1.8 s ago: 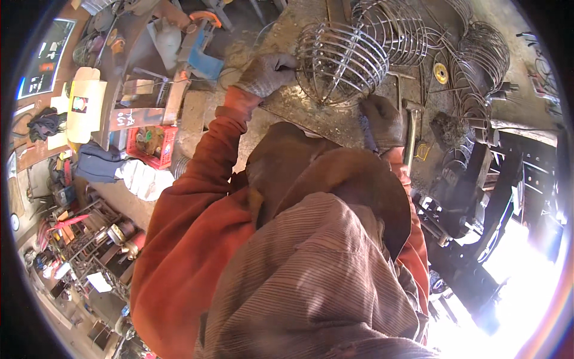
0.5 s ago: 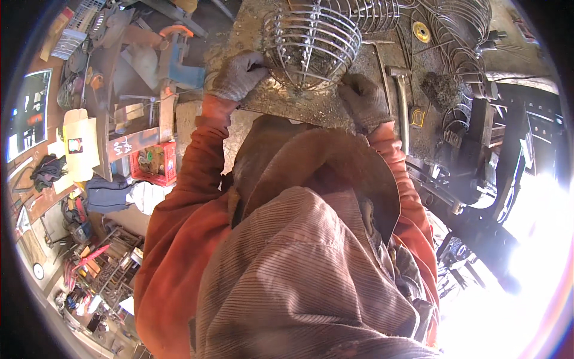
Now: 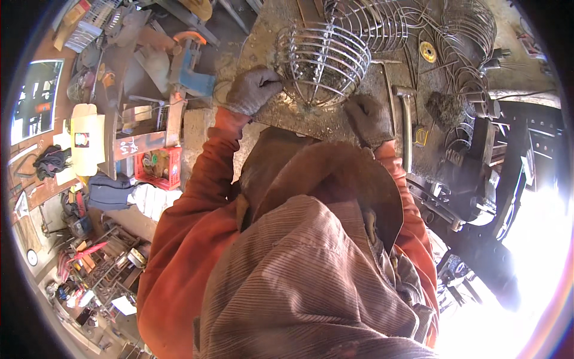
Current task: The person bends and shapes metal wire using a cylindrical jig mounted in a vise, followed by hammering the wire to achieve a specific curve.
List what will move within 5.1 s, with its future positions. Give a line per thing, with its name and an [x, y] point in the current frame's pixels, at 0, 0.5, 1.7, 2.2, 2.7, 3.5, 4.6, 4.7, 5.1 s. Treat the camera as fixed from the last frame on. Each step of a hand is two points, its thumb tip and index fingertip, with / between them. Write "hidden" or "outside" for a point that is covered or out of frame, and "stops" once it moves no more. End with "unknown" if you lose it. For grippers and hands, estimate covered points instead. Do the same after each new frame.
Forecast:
left hand: [281, 87]/[276, 84] [280, 87]/[279, 81] [260, 75]/[259, 66] [258, 78]/[257, 70] [257, 75]/[256, 68] [258, 75]/[259, 69] [302, 39]/[301, 29] [341, 44]/[340, 33] [423, 54]/[429, 45]
right hand: [349, 105]/[351, 103] [356, 122]/[359, 111] [388, 160]/[394, 149] [393, 159]/[399, 151] [420, 157]/[418, 152] [412, 115]/[413, 117] [480, 189]/[490, 190] [479, 187]/[490, 190] [476, 191]/[487, 195]

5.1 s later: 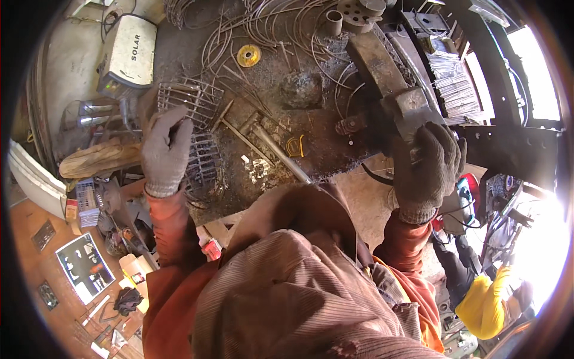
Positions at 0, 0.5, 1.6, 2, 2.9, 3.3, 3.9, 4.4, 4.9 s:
thin metal wire rod: hidden hidden hidden hidden hidden hidden hidden [321, 49] [370, 56]
left hand: [188, 123]/[183, 110] [293, 111]/[300, 102] [414, 145]/[412, 133] [411, 158]/[408, 151] [402, 167]/[371, 192] [394, 167]/[367, 190] [331, 119]/[300, 128] [341, 105]/[308, 107] [311, 154]/[295, 159]
right hand: [402, 141]/[422, 131] [406, 151]/[425, 139] [472, 197]/[472, 193] [478, 130]/[478, 129] [302, 40]/[294, 39] [284, 50]/[276, 54] outside [291, 14]/[281, 18] [313, 13]/[305, 14]

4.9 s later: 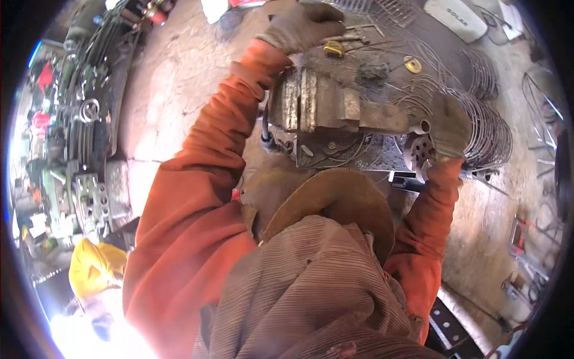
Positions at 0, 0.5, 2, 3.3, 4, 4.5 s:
thin metal wire rod: [399, 101] [397, 120] [327, 117] [302, 90] [307, 80] [307, 74]
steel vise handle: [262, 123] [262, 123] [259, 77] [260, 133] [265, 141] [248, 88]
left hand: [341, 29]/[338, 27] [285, 34]/[302, 44] [272, 25]/[277, 23] [276, 165]/[273, 164] [274, 173]/[276, 165] [257, 41]/[264, 44]
right hand: [435, 100]/[435, 96] [341, 92]/[339, 93] [302, 113]/[310, 106] [303, 143]/[320, 121] [307, 118]/[311, 109] [305, 115]/[310, 109]

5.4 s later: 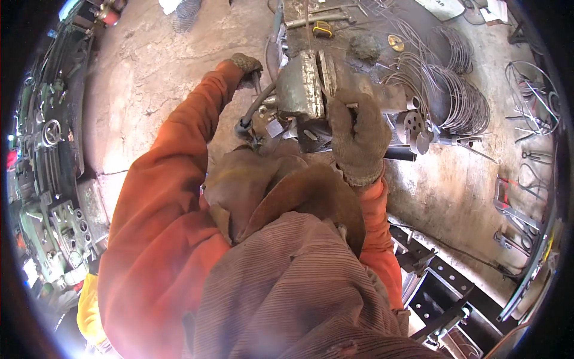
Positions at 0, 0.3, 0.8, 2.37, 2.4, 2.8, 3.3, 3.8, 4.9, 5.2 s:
steel hammer with metal handle: [321, 19] [321, 19] [321, 19] [321, 19] [321, 19] [335, 19] outside [414, 202] [398, 182] [390, 193]
thin metal wire rod: [314, 59] [320, 59] [320, 59] [310, 46] [310, 46] [310, 46] [310, 46] [310, 46] [298, 36] [299, 35]
steel vise handle: [257, 86] [264, 85] [266, 73] [262, 136] stops
left hand: [265, 67]/[261, 76] [268, 71]/[263, 78] [285, 26]/[292, 24] [292, 21]/[285, 11] [301, 24]/[294, 14] [313, 29]/[310, 24] [262, 8]/[257, 13] [329, 191]/[336, 172] outside/[312, 1] outside/[311, 0]
right hand: [333, 106]/[340, 99] [335, 103]/[343, 95] [335, 100]/[343, 96] [360, 169]/[367, 159] [361, 172]/[367, 161] [351, 172]/[356, 164] [367, 161]/[373, 151] [386, 179]/[388, 152] [385, 118]/[375, 139] [371, 124]/[361, 137]

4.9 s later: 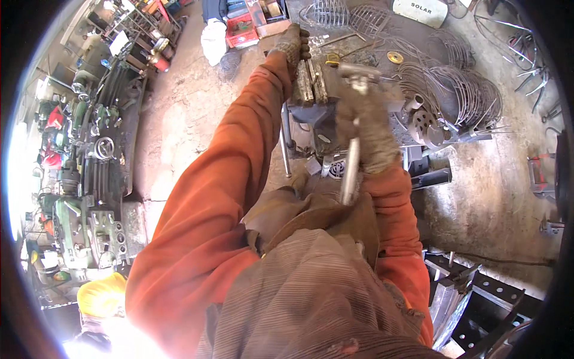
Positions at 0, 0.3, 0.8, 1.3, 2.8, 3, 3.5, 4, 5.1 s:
steel hammer with metal handle: [357, 108] [341, 108] [362, 109] [346, 109] [339, 78] [339, 85] [337, 98] [348, 98] [410, 145]
thin metal wire rod: [307, 65] [308, 64] [306, 63] [312, 65] [311, 64] [313, 63] [318, 65] [324, 77] [385, 144]
steel vise handle: [284, 151] [284, 151] [284, 151] [284, 151] [273, 95] [282, 96] [293, 142] [292, 136] [292, 136]
black rubber belt loop: [288, 130] [288, 130] [288, 130] [288, 130] [288, 130] [288, 130] [280, 147] [254, 126] [268, 122]
left hand: [299, 26]/[310, 34] [299, 26]/[308, 34] [298, 24]/[308, 33] [298, 23]/[309, 35] [278, 59]/[277, 45] [291, 69]/[282, 67] [293, 127]/[305, 136] [268, 132]/[273, 134] [286, 119]/[288, 125]
right hand: [356, 86]/[356, 107] [342, 90]/[342, 106] [349, 90]/[347, 106] [341, 91]/[342, 103] [324, 88]/[330, 73] [324, 94]/[328, 80] [325, 106]/[320, 91] [332, 107]/[329, 92] [358, 150]/[364, 137]

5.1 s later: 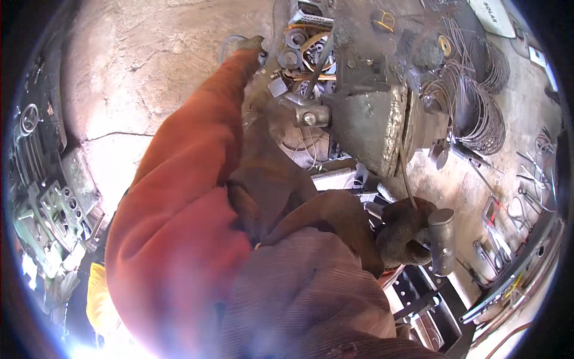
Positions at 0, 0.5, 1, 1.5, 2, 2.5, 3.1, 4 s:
steel hammer with metal handle: [438, 241] [413, 192] [425, 163] [435, 160] [439, 152] [439, 141] [439, 143] [410, 170]
thin metal wire rod: [404, 162] [396, 107] [408, 108] [408, 112] [408, 110] [403, 102] [410, 107] [416, 101]
steel vise handle: [291, 103] [302, 150] [273, 86] [278, 72] [342, 153] [300, 74] [315, 205] [320, 158]
black rubber belt loop: [235, 48] [213, 84] stops
left hand: [260, 42]/[261, 49] [315, 182]/[324, 163] [264, 20]/[271, 23] [281, 78]/[279, 73] outside/[358, 41] [275, 15]/[300, 52] [321, 131]/[308, 108] [293, 128]/[283, 102]
right hand: [390, 197]/[403, 191] [375, 176]/[393, 170] [399, 153]/[413, 151] [407, 151]/[427, 149] [415, 143]/[437, 138] [410, 137]/[430, 130] [409, 141]/[429, 132] [423, 177]/[417, 154]

